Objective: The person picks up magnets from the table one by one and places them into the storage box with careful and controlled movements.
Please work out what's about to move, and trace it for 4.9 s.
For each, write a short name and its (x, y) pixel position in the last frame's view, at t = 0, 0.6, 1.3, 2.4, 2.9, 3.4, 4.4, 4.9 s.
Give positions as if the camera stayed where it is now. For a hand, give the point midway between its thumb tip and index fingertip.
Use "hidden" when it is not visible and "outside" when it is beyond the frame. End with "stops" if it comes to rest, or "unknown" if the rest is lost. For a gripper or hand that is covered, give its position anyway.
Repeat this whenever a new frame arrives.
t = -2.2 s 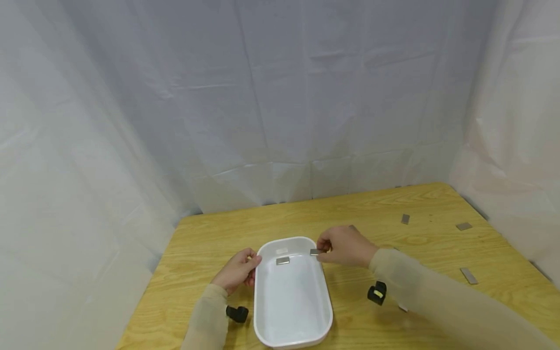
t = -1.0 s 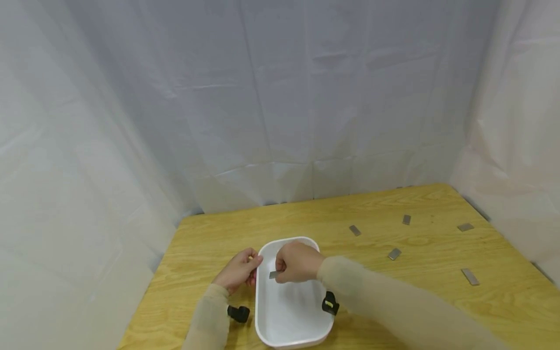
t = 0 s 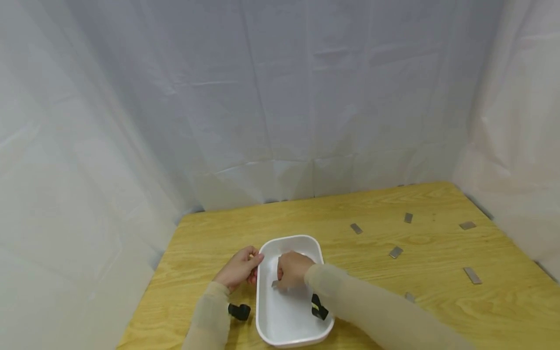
small silver rectangular magnet: (276, 284) (277, 282) (278, 278) (285, 266) stops
left hand: (256, 256) (256, 255) (255, 255) (256, 255) (256, 255) (255, 255) (252, 280) (254, 282)
right hand: (272, 280) (275, 278) (277, 274) (284, 263) (284, 263) (275, 261) (306, 267) (308, 273)

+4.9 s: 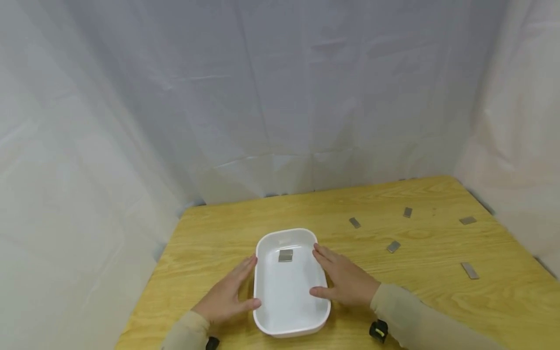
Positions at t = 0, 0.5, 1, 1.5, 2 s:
white plastic storage box: (291, 282) (302, 277) (319, 271) (331, 268) hidden
small silver rectangular magnet: (285, 259) (295, 255) (310, 250) (321, 246) (322, 247)
left hand: (252, 275) (264, 270) (280, 263) (293, 256) unknown

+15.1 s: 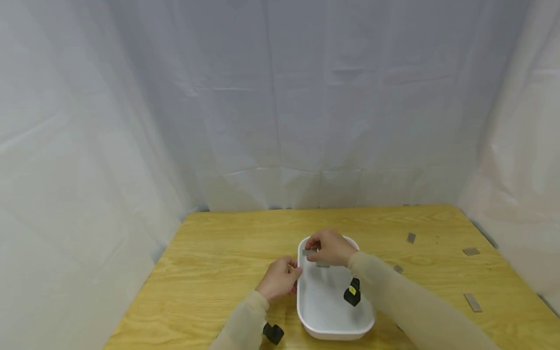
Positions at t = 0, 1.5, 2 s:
small silver rectangular magnet: (310, 253) (313, 271) (313, 271)
right hand: (298, 251) (306, 269) (306, 268)

